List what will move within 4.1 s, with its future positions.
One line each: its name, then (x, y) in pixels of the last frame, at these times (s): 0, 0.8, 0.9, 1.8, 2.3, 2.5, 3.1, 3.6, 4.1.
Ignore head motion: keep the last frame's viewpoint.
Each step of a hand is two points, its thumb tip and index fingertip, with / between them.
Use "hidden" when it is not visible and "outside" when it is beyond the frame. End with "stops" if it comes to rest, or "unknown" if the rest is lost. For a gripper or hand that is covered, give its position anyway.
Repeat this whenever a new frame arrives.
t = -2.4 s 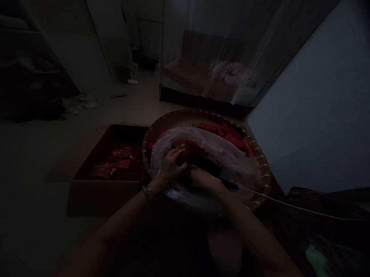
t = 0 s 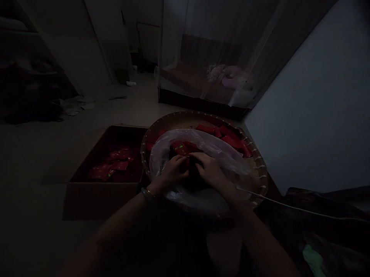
red foil pouch with gold print: (187, 162) (190, 160) (191, 160) (190, 162) (197, 167) (197, 166) (193, 170) (196, 171) (192, 166)
left hand: (187, 170)/(190, 160) (187, 172)/(190, 153) (187, 172)/(189, 153) (187, 172)/(189, 153) (188, 174)/(191, 165) (189, 174)/(191, 165) (193, 177)/(194, 171) (192, 186)/(195, 179) (190, 181)/(192, 176)
right hand: (197, 164)/(187, 155) (210, 149)/(198, 145) (204, 153)/(196, 150) (187, 167)/(188, 164) (206, 163)/(205, 166) (206, 162)/(206, 167) (197, 166)/(198, 169) (198, 164)/(201, 171) (213, 186)/(209, 172)

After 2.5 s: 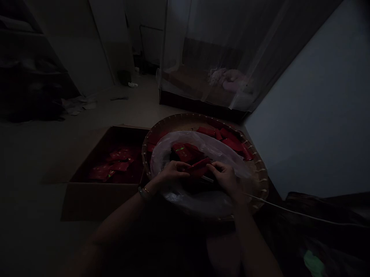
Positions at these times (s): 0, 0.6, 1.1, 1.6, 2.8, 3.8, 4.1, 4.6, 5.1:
red foil pouch with gold print: (198, 168) (194, 172) (196, 173) (193, 168) (203, 175) (200, 179) (200, 177) (200, 173) (176, 151)
black corded heat sealer: (212, 181) hidden hidden (212, 181) (229, 167) (217, 175) (219, 170) (219, 176) (219, 181)
left hand: (190, 176)/(193, 167) (194, 180)/(196, 173) (194, 188)/(196, 181) (192, 183)/(193, 178) (197, 193)/(199, 189) (196, 193)/(199, 190) (195, 192)/(198, 188) (197, 190)/(200, 185) (188, 164)/(187, 160)
right hand: (208, 165)/(208, 169) (199, 168)/(199, 171) (200, 167)/(202, 173) (214, 189)/(210, 175) (223, 173)/(223, 165) (214, 178)/(212, 171) (219, 175)/(217, 169) (217, 167)/(212, 163) (217, 154)/(204, 155)

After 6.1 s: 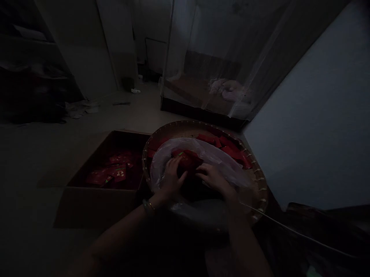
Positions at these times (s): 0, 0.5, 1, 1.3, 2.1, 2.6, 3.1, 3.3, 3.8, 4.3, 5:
red foil pouch with gold print: (187, 162) (193, 172) (193, 176) (194, 175) (186, 169) (178, 165) (177, 164) (178, 165) (179, 164) (188, 171) (189, 173)
left hand: (185, 171)/(184, 159) (189, 174)/(191, 173) (187, 171)/(187, 171) (187, 170)/(189, 168) (184, 174)/(185, 164) (181, 167)/(178, 156) (182, 168)/(179, 157) (182, 168)/(179, 157) (183, 169)/(180, 158) (186, 178)/(189, 166) (187, 181)/(190, 169)
right hand: (196, 172)/(193, 171) (204, 170)/(202, 162) (203, 174)/(198, 176) (196, 177)/(192, 172) (207, 170)/(197, 171) (181, 192)/(175, 179) unknown

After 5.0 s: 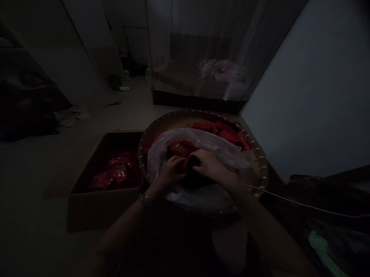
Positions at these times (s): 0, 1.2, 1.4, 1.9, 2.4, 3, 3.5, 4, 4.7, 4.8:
red foil pouch with gold print: (186, 165) (186, 166) (186, 167) (186, 166) (186, 166) (190, 163) (196, 167) (194, 166) (190, 170) (191, 170)
left hand: (185, 172)/(187, 160) (188, 174)/(187, 159) (188, 175)/(188, 162) (189, 175)/(188, 161) (188, 176)/(190, 162) (188, 171)/(186, 156) (187, 177)/(189, 167) stops
right hand: (194, 167)/(188, 160) (193, 169)/(189, 168) (196, 168)/(193, 168) (196, 163)/(193, 159) (195, 162)/(189, 161) (196, 162)/(196, 164) (206, 159)/(206, 164) (196, 164)/(199, 162) (194, 165)/(194, 162) (195, 164)/(195, 162)

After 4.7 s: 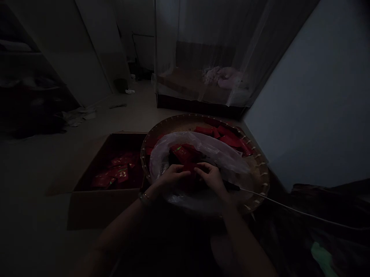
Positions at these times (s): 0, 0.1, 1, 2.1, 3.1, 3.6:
red foil pouch with gold print: (191, 172) (192, 173) (192, 178) (193, 169) (205, 177) (204, 178)
black corded heat sealer: hidden hidden hidden (216, 176) (223, 167) (219, 170)
left hand: (191, 173)/(192, 173) (191, 172)/(192, 172) (194, 171)/(194, 175) (196, 177)/(195, 173) (201, 189)/(202, 189) (201, 189)/(202, 188)
right hand: (195, 168)/(195, 165) (197, 167)/(196, 165) (197, 169)/(199, 170) (212, 181)/(209, 172) (217, 172)/(216, 164) (213, 173)/(213, 166)

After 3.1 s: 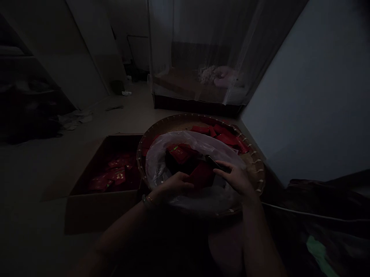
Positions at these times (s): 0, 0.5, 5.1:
black corded heat sealer: (219, 165) (212, 168) (215, 183)

